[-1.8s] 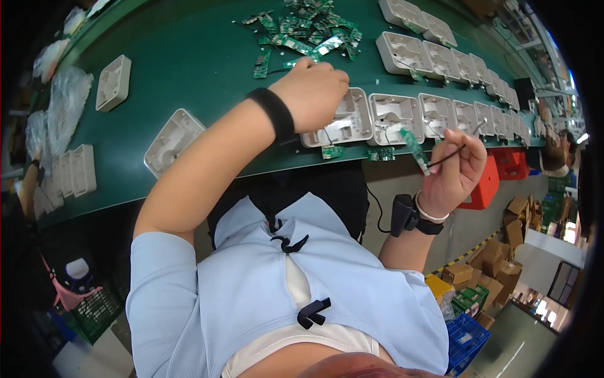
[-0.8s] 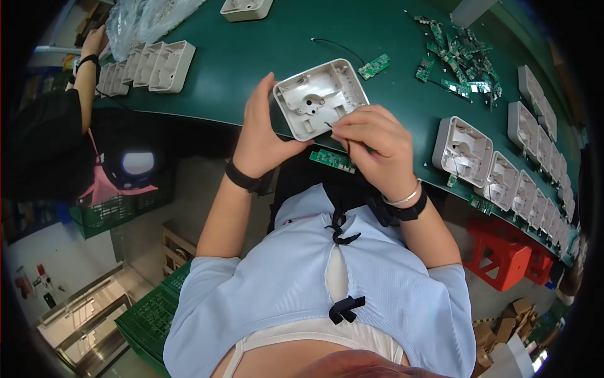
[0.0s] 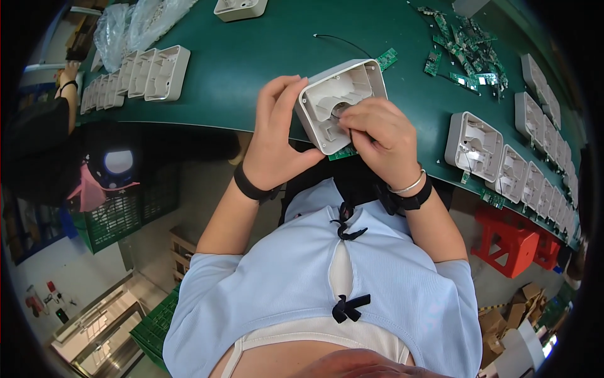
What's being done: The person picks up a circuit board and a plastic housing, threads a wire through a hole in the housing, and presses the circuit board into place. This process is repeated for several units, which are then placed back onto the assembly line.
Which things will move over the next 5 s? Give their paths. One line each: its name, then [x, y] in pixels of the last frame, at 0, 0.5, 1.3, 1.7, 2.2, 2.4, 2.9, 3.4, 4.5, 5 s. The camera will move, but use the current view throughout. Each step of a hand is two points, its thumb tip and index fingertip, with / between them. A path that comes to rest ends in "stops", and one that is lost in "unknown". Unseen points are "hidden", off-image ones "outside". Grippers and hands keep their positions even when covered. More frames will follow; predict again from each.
white plastic housing: [342, 104] [344, 105] [341, 97] [332, 88] [346, 99] [347, 97] [348, 102] [350, 105] [410, 120] [426, 122]
green circuit board with wire: [343, 153] [343, 158] [353, 142] [344, 126] [344, 148] [357, 150] [345, 153] [349, 146] hidden hidden
white plastic housing: [240, 9] [240, 9] [240, 9] [240, 9] [240, 9] [240, 9] [240, 9] [240, 9] [240, 9] outside
left hand: [319, 141]/[307, 78] [325, 148]/[312, 80] [326, 141]/[304, 68] [318, 132]/[290, 61] [327, 140]/[310, 66] [330, 141]/[308, 65] [333, 148]/[306, 73] [333, 149]/[311, 74] [261, 29]/outside [251, 17]/[242, 8]
right hand: [352, 126]/[345, 122] [353, 133]/[348, 129] [353, 141]/[344, 118] [365, 139]/[355, 122] [361, 153]/[354, 141] [362, 157]/[355, 144] [360, 141]/[357, 127] [358, 157]/[355, 134] [401, 155]/[401, 151] [362, 134]/[371, 84]

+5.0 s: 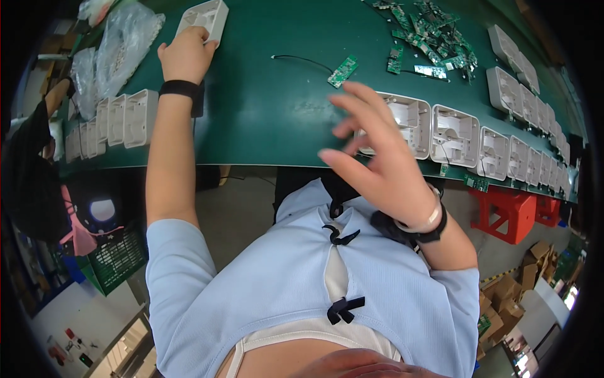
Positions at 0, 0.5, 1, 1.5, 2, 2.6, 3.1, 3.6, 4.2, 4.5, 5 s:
white plastic housing: [203, 25] [208, 116] [219, 119] [231, 137] [237, 136] [242, 136] [243, 135] [237, 130] [232, 126] [235, 127] [238, 130]
green circuit board with wire: [343, 71] [343, 71] [284, 88] [301, 77] [263, 97] [263, 105] [268, 99] [258, 95] [247, 109] [265, 119] [271, 147]
left hand: [211, 46]/[201, 38] [216, 152]/[211, 148] [235, 154]/[184, 119] [251, 169]/[192, 129] [259, 169]/[202, 124] [261, 172]/[207, 125] [261, 174]/[209, 126] [250, 170]/[201, 115] [245, 164]/[199, 112] [246, 166]/[202, 116] [252, 165]/[202, 118]
right hand: [332, 152]/[333, 102] [267, 91]/[279, 64] [310, 119]/[314, 115] [271, 113]/[262, 107] [261, 137]/[256, 130] [258, 152]/[251, 144] [262, 147]/[257, 141] [283, 116]/[275, 100] [271, 124]/[256, 116] [262, 161]/[251, 149] [272, 176]/[263, 165]

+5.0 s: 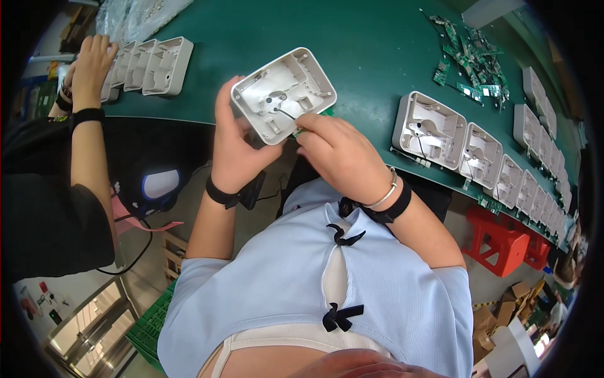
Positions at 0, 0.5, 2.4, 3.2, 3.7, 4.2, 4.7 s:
white plastic housing: [283, 95] [284, 98] [518, 79] [534, 90] [538, 93] stops
green circuit board with wire: [316, 121] [291, 138] [518, 97] [530, 105] [537, 111] stops
pile of green circuit boards: [472, 60] [472, 60] [472, 60] [472, 60] [466, 60] [416, 23] [405, 13]
left hand: [283, 138]/[242, 76] [275, 141]/[234, 79] [361, 133]/[371, 86] [351, 139]/[363, 95] [428, 69]/[445, 62] [384, 50]/[395, 47] [194, 85]/[175, 74]
right hand: [305, 153]/[299, 139] [292, 141]/[289, 127] [518, 92]/[518, 91] [536, 100]/[536, 96] [484, 94]/[493, 61] [433, 49]/[433, 32] [481, 83]/[477, 72]

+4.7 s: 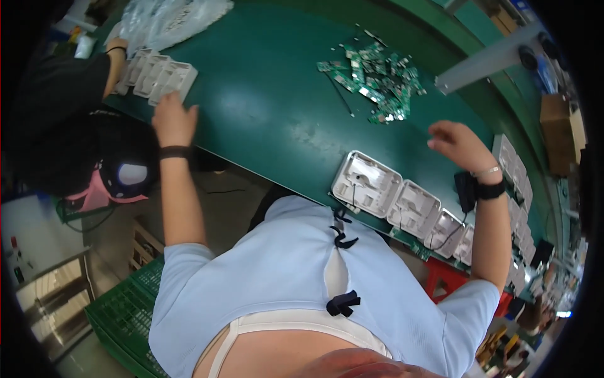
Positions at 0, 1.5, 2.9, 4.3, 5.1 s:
white plastic housing: [174, 83] [298, 122] [310, 112] [311, 103] [368, 103]
green circuit board with wire: hidden [348, 89] [361, 95] [354, 148] [409, 158]
left hand: [190, 107]/[177, 93] [291, 157]/[262, 109] [293, 142]/[270, 88] [298, 143]/[264, 84] [346, 142]/[324, 69]
right hand: [432, 145]/[432, 134] [354, 94]/[352, 97] [318, 94]/[324, 78] [321, 158]/[317, 145] [368, 146]/[365, 139]

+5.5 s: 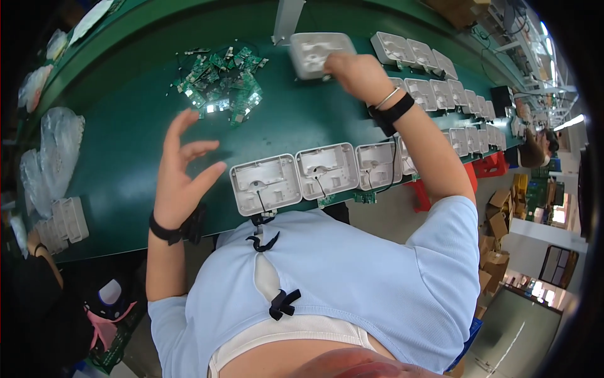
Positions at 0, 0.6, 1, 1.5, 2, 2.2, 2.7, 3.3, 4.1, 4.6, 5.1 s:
white plastic housing: [322, 55] [355, 43] stops
green circuit board with wire: [328, 77] hidden hidden hidden [358, 65] stops
white plastic housing: [75, 219] [75, 219] [78, 212] [103, 211] [188, 197] [191, 196] [181, 165] [191, 161] [195, 167] [191, 166] [178, 167]
green circuit board with wire: hidden hidden hidden hidden hidden [258, 83] [252, 57] [238, 96] [236, 113] [216, 117] [222, 175]
white plastic housing: [60, 228] [60, 228] [63, 219] [84, 212] [154, 171] stops
left hand: [221, 167]/[188, 113] [116, 219]/[93, 217] [92, 220]/[68, 222] [117, 231]/[93, 224] [208, 221]/[180, 199] [210, 222]/[183, 198] [202, 190]/[158, 153] [219, 173]/[158, 141] [226, 176]/[168, 144] [225, 183]/[164, 148] [215, 183]/[152, 153]
right hand: [334, 73]/[329, 69] [364, 52]/[365, 50] [364, 73]/[360, 63] [307, 89]/[300, 78] [285, 56]/[277, 52] [292, 75]/[286, 72] [258, 87]/[250, 86] [226, 151]/[224, 145] [228, 160]/[222, 158] [242, 128]/[231, 119] [245, 169]/[231, 169]

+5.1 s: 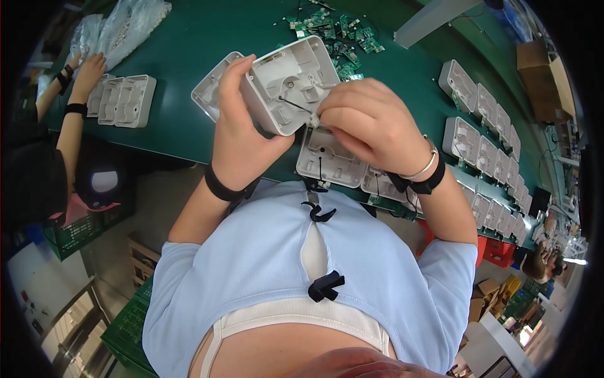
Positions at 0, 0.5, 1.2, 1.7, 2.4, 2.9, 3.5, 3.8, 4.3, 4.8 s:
white plastic housing: [292, 85] [297, 84] [388, 95] [431, 117] [441, 117] stops
green circuit board with wire: [314, 121] [309, 132] [378, 135] [427, 142] hidden hidden hidden hidden hidden hidden
white plastic housing: [214, 88] [214, 88] [214, 88] [214, 88] [245, 103] [254, 105] [257, 109] [248, 111] [248, 101] [299, 88]
green circuit board with wire: hidden hidden hidden hidden hidden hidden hidden hidden [390, 47] [427, 65]
left hand: [294, 125]/[254, 60] [301, 129]/[247, 61] [274, 135]/[241, 65] [224, 134]/[190, 85] [243, 138]/[202, 88] [250, 143]/[213, 89] [254, 147]/[217, 96] [251, 148]/[213, 100] [247, 136]/[211, 87] [289, 132]/[261, 63]
right hand: [337, 129]/[328, 120] [322, 140]/[322, 131] [380, 132]/[384, 126] [428, 138]/[430, 136] [343, 77]/[349, 74] [388, 64]/[381, 59] [353, 80]/[369, 83] [357, 82]/[362, 83] [384, 45]/[377, 48] [367, 89]/[369, 79]

